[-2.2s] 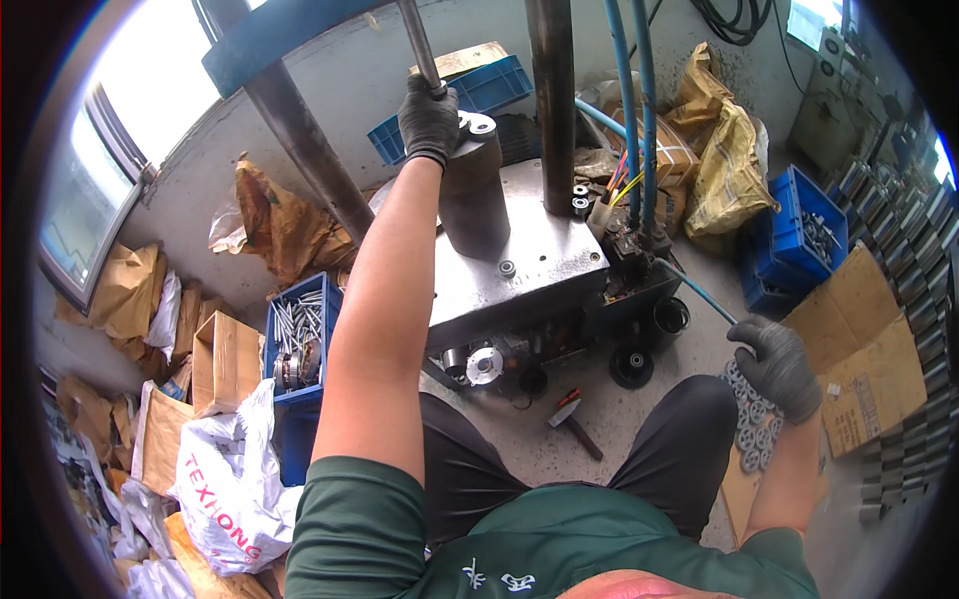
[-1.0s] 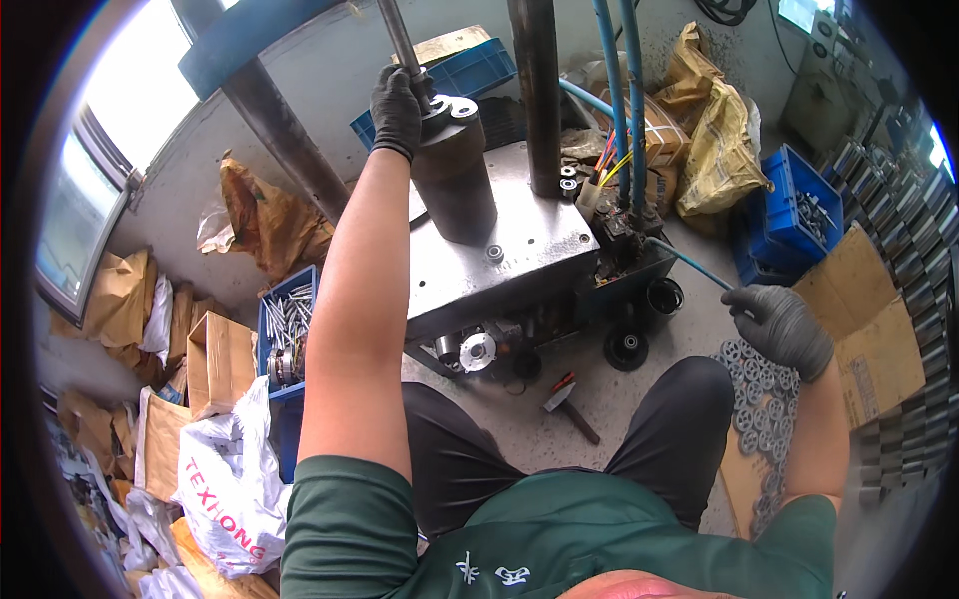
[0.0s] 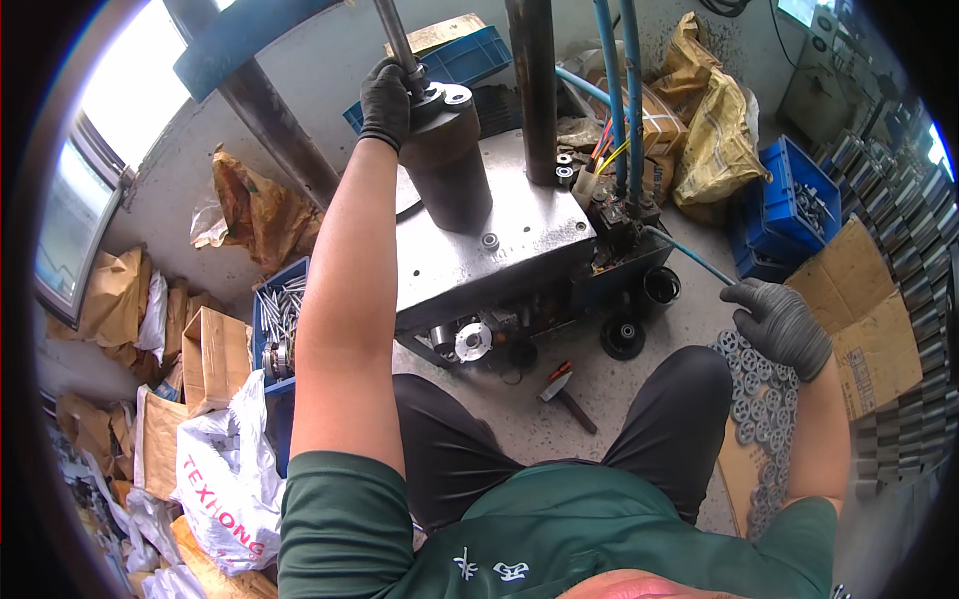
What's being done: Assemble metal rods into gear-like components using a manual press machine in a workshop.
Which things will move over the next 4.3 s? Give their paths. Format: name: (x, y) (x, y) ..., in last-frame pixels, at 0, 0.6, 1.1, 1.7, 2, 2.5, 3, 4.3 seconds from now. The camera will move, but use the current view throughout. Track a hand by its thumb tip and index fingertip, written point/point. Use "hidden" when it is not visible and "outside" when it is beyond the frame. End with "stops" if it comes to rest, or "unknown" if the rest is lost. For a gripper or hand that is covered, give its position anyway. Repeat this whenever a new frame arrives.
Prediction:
blue press lever with ball knob: (697, 261) (698, 263) (696, 260) (700, 249) (708, 191) (706, 173) (711, 178) (735, 254)
small steel bearing ring: (489, 240) (489, 240) (489, 240) (489, 240) (489, 240) (489, 240) (489, 240) (530, 300)
left hand: (400, 72)/(418, 64) (402, 73)/(418, 67) (403, 73)/(421, 66) (399, 70)/(418, 64) (401, 68)/(417, 60) (359, 71)/(378, 64) (381, 110)/(385, 102) (534, 292)/(542, 297)
right hand: (742, 315)/(733, 300) (740, 320)/(732, 308) (742, 318)/(732, 301) (755, 257)/(748, 241) (753, 105)/(749, 97) (714, 68)/(727, 71) (726, 81)/(735, 79) (535, 325)/(537, 287)

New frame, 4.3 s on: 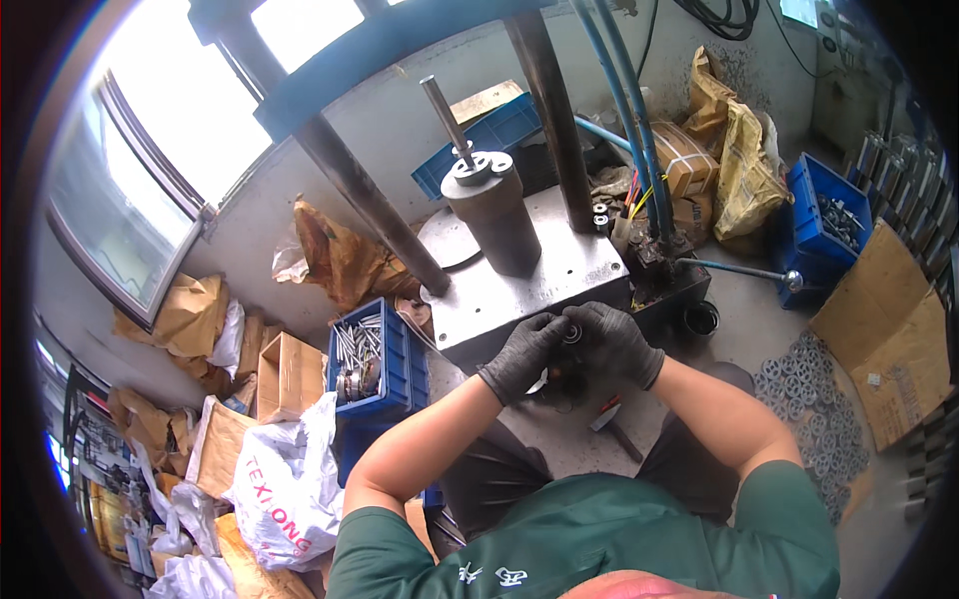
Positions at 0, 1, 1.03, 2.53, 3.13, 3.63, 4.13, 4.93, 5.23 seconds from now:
steel shaft with gear-like hub: (463, 148) (453, 136) (452, 141) (459, 140) (438, 153) (447, 131) (458, 125) (453, 121) (458, 113)
blue press lever with ball knob: (739, 270) (739, 270) (739, 270) (739, 270) (739, 270) (727, 266) (715, 263) (703, 204) (700, 203)
small steel bearing ring: (572, 331) (620, 302) (619, 303) hidden (509, 157) (505, 165) (506, 162) (496, 168) (493, 167)
left hand: (568, 319)/(576, 324) (474, 124)/(463, 131) (474, 130)/(463, 136) (473, 142)/(458, 138) (447, 141)/(433, 139) (459, 126)/(457, 133) (468, 120)/(459, 123) (466, 114)/(459, 119) (479, 123)/(459, 112)
right hand: (569, 346)/(567, 314) (625, 306)/(630, 297) (624, 308)/(629, 299) (491, 165)/(493, 154) (489, 167)/(494, 144) (545, 200)/(531, 187) (763, 286)/(760, 273) (696, 125)/(691, 104) (687, 122)/(693, 117)

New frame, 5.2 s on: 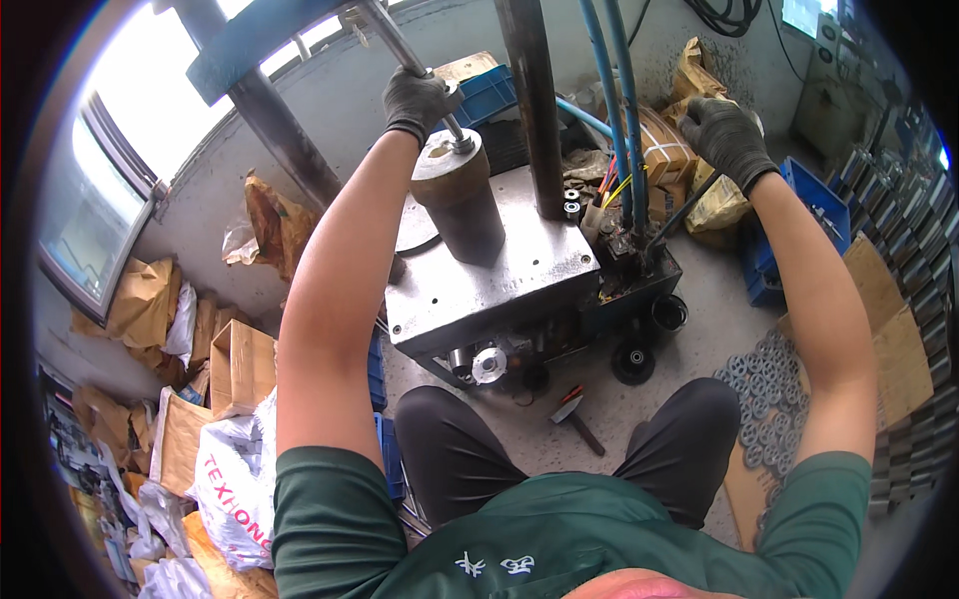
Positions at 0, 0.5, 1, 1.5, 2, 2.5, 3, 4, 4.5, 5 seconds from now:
steel shaft with gear-like hub: (430, 85) (449, 80) stops
blue press lever with ball knob: (689, 204) (700, 242) (692, 256) (695, 290) (694, 290) (692, 286) (695, 244) (695, 277) (693, 295) (698, 296)
left hand: (453, 98)/(431, 84) (465, 81)/(449, 71) (467, 86)/(447, 74) (466, 83)/(455, 75) (461, 77)/(455, 72) (460, 79)/(450, 75) (463, 71)/(449, 72) (469, 90)/(456, 81) (464, 87)/(448, 86) (479, 84)/(463, 84)
right hand: (686, 117)/(692, 114) (721, 202)/(722, 181) (734, 250)/(729, 227) (734, 343)/(721, 333) (729, 352)/(724, 341) (728, 341)/(722, 327) (731, 187)/(727, 174) (732, 304)/(713, 281) (727, 361)/(723, 352) (732, 357)/(726, 345)

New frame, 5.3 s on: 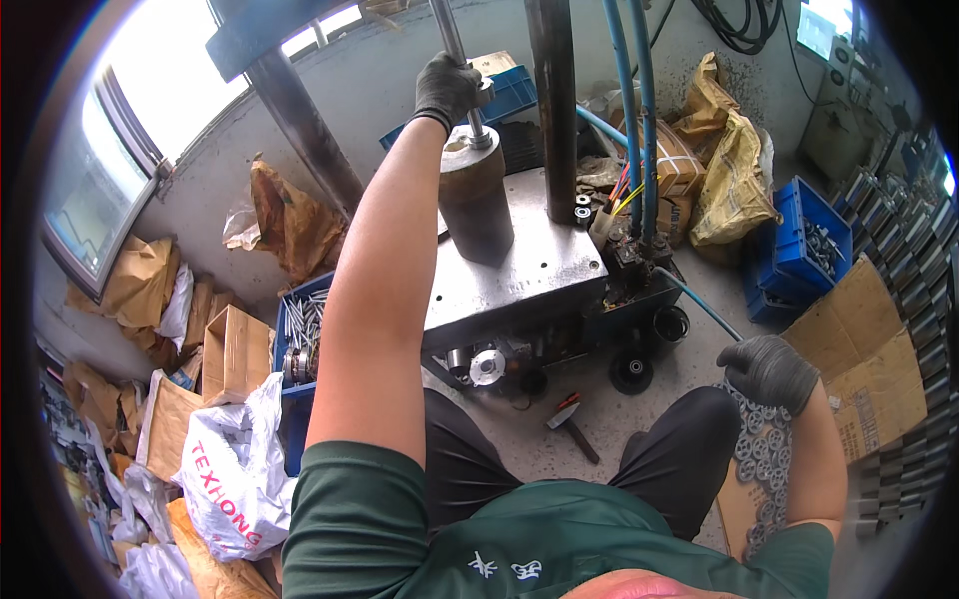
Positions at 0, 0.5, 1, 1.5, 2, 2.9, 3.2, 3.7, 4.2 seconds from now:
steel shaft with gear-like hub: (466, 82) (458, 83) (469, 83) (467, 83) (463, 83) (473, 86) (418, 140) (507, 299) (503, 321)
blue press lever with ball knob: (703, 305) (697, 305) (701, 303) (699, 298) (698, 302) (712, 223) (710, 237) (709, 280) (725, 291)
small steel bearing ring: (479, 142) (472, 142) (481, 143) (481, 140) (476, 140) (489, 138) (510, 208) (544, 336) (527, 362)
left hand: (484, 82)/(469, 75) (481, 81)/(463, 76) (492, 82)/(473, 78) (494, 80)/(476, 77) (474, 73)/(464, 69) (477, 78)/(462, 74) (458, 128)/(454, 120) (491, 277)/(514, 282) (499, 295)/(525, 311)
right hand: (735, 369)/(728, 359) (732, 363)/(724, 352) (734, 364)/(728, 350) (736, 352)/(729, 338) (734, 359)/(726, 347) (715, 125)/(722, 123) (724, 157)/(737, 155) (748, 250)/(755, 240) (647, 349)/(663, 331)

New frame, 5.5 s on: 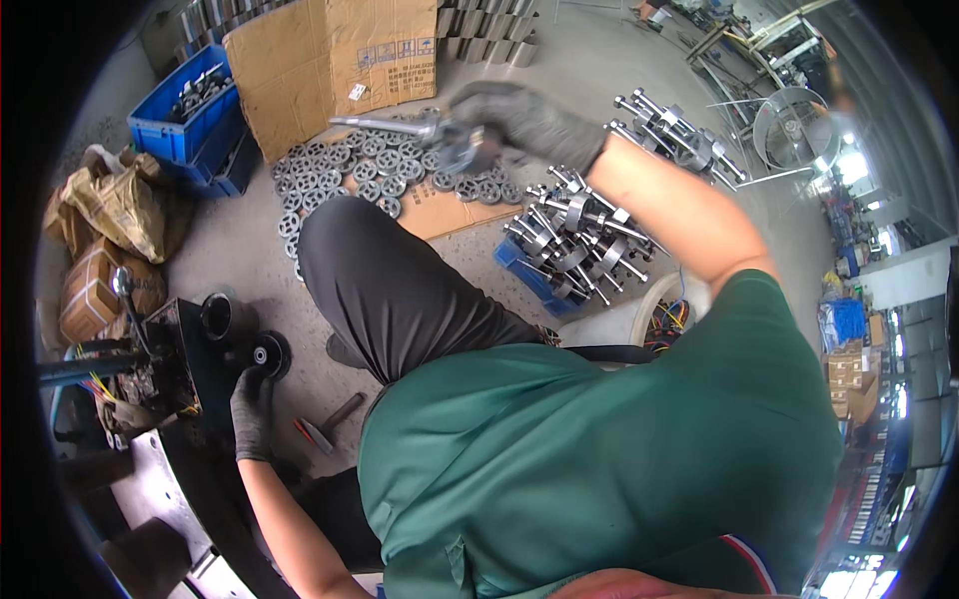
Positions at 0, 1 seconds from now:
steel shaft with gear-like hub: (442, 132) (596, 190)
left hand: (266, 383)/(263, 372) (274, 406)/(268, 391)
right hand: (457, 129)/(440, 128) (591, 226)/(575, 184)

